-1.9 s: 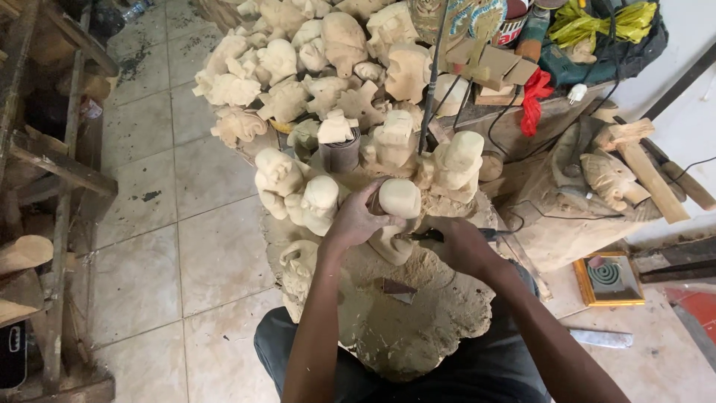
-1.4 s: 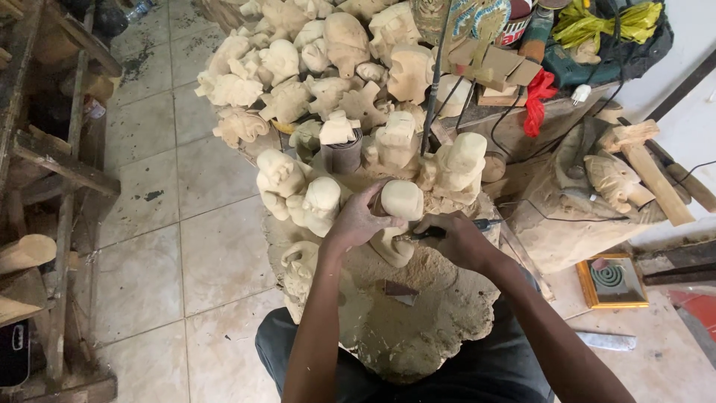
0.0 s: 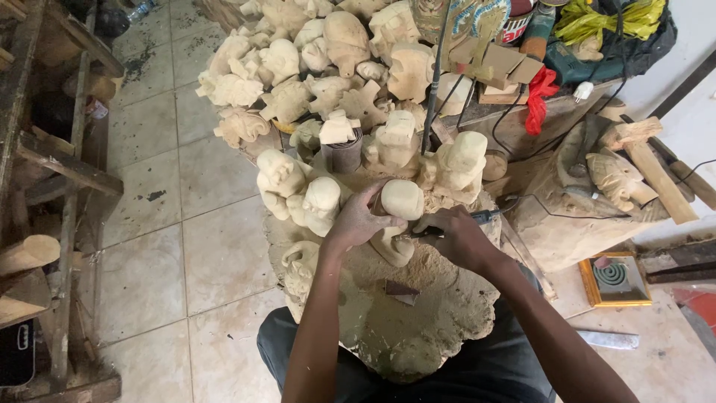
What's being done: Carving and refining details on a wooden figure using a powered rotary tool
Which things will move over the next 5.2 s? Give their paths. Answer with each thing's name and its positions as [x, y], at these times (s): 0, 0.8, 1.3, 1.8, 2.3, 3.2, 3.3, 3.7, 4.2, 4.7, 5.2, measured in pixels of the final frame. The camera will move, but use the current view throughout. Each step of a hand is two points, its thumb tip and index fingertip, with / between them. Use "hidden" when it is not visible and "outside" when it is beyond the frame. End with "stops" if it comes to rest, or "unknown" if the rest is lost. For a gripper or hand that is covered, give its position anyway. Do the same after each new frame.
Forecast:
black corded rotary tool: [447, 225] [448, 242] [450, 239] [452, 240] [450, 240] [449, 240] [449, 238] [449, 234] [450, 226] stops

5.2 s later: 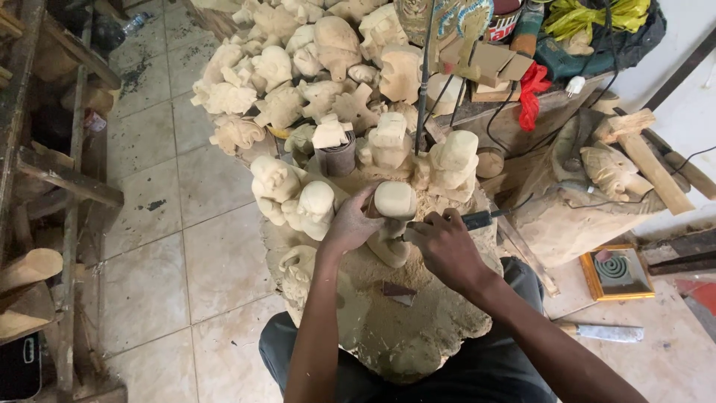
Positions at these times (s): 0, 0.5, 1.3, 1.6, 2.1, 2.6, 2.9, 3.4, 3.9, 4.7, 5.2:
black corded rotary tool: [446, 227] [446, 229] [445, 253] [439, 252] [440, 255] [465, 249] [446, 252] [438, 251] [438, 251] [434, 252] [451, 238]
left hand: [390, 220]/[393, 182] [389, 220]/[391, 180] [402, 220]/[367, 204] stops
right hand: [417, 242]/[415, 242] [421, 241]/[410, 239] [431, 250]/[433, 244] [424, 251]/[428, 247] [420, 253]/[424, 248] [445, 242]/[452, 238] [429, 247]/[431, 246] [421, 248]/[425, 245] [421, 247]/[423, 244] [417, 251]/[421, 246] [433, 233]/[434, 234]

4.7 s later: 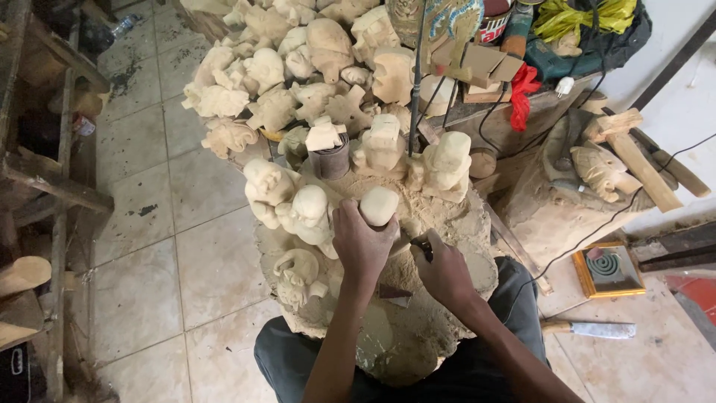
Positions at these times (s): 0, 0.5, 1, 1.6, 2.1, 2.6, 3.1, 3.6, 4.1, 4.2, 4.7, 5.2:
black corded rotary tool: [430, 253] [446, 239] [427, 252] [428, 254] [441, 245] [435, 257] [444, 244] [460, 244] [450, 248] [458, 249] [434, 256] [434, 253]
right hand: [412, 252]/[416, 247] [429, 235]/[429, 235] [411, 251]/[414, 246] [413, 251]/[416, 247] [422, 244]/[426, 241] [417, 254]/[418, 248] [425, 242]/[421, 232] [439, 244]/[440, 233] [426, 249]/[425, 239] [432, 251]/[434, 239] [418, 252]/[416, 249] [418, 247]/[417, 245]

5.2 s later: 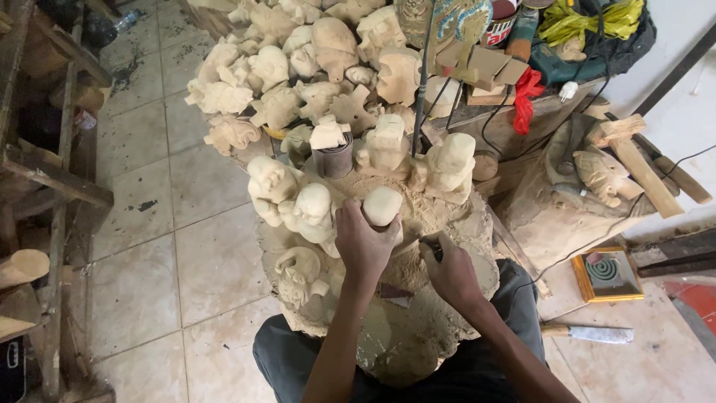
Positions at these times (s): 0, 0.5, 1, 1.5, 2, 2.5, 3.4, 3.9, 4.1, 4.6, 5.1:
black corded rotary tool: [437, 254] [439, 252] [439, 252] [436, 256] [447, 246] [447, 246] [456, 246] [443, 261] [433, 262] stops
left hand: [399, 222]/[364, 208] [398, 221]/[364, 208] [400, 222]/[365, 208] [401, 220]/[365, 208] [399, 220]/[363, 207] [399, 219]/[364, 207] [398, 222]/[365, 207] [390, 226]/[374, 190] stops
right hand: [421, 248]/[420, 246] [422, 244]/[420, 243] [422, 246]/[420, 245] [417, 250]/[417, 252] [431, 238]/[426, 221] [428, 242]/[425, 224] [442, 238]/[440, 222] [423, 258]/[412, 240] [412, 259]/[403, 240] stops

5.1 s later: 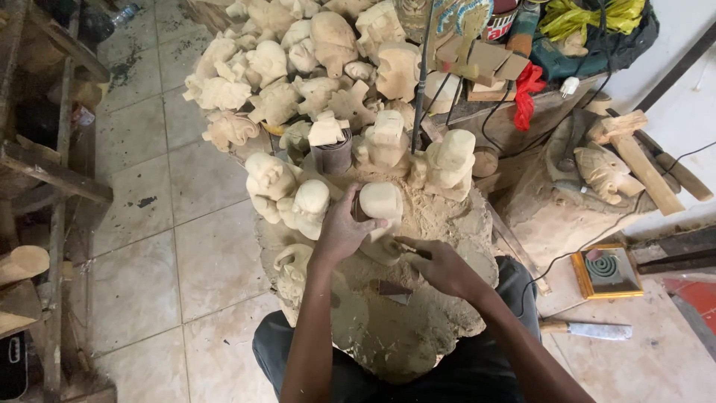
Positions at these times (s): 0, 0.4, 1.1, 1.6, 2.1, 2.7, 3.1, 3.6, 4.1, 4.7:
black corded rotary tool: [431, 257] [429, 258] [431, 256] [427, 256] [426, 256] [432, 259] [435, 262] [436, 262] [433, 263] [452, 258]
right hand: [410, 253]/[402, 236] [403, 256]/[396, 238] [411, 255]/[398, 240] [404, 252]/[395, 242] [403, 254]/[396, 239] [409, 258]/[397, 240] [413, 261]/[400, 244] [416, 260]/[401, 244] [413, 259]/[399, 240] [432, 251]/[420, 236]

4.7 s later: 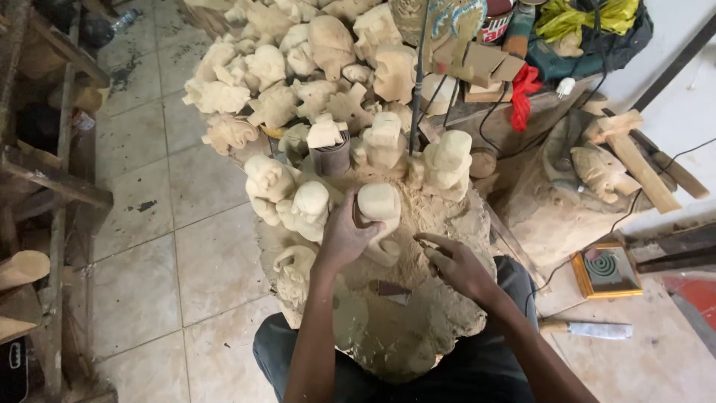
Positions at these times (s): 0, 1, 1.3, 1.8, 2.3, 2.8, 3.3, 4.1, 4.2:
black corded rotary tool: [450, 256] [431, 248] [426, 241] [439, 255] [435, 254] stops
right hand: [430, 250]/[418, 236] [413, 249]/[405, 245] [403, 244]/[401, 244] [417, 252]/[414, 251] [413, 252]/[411, 250] stops

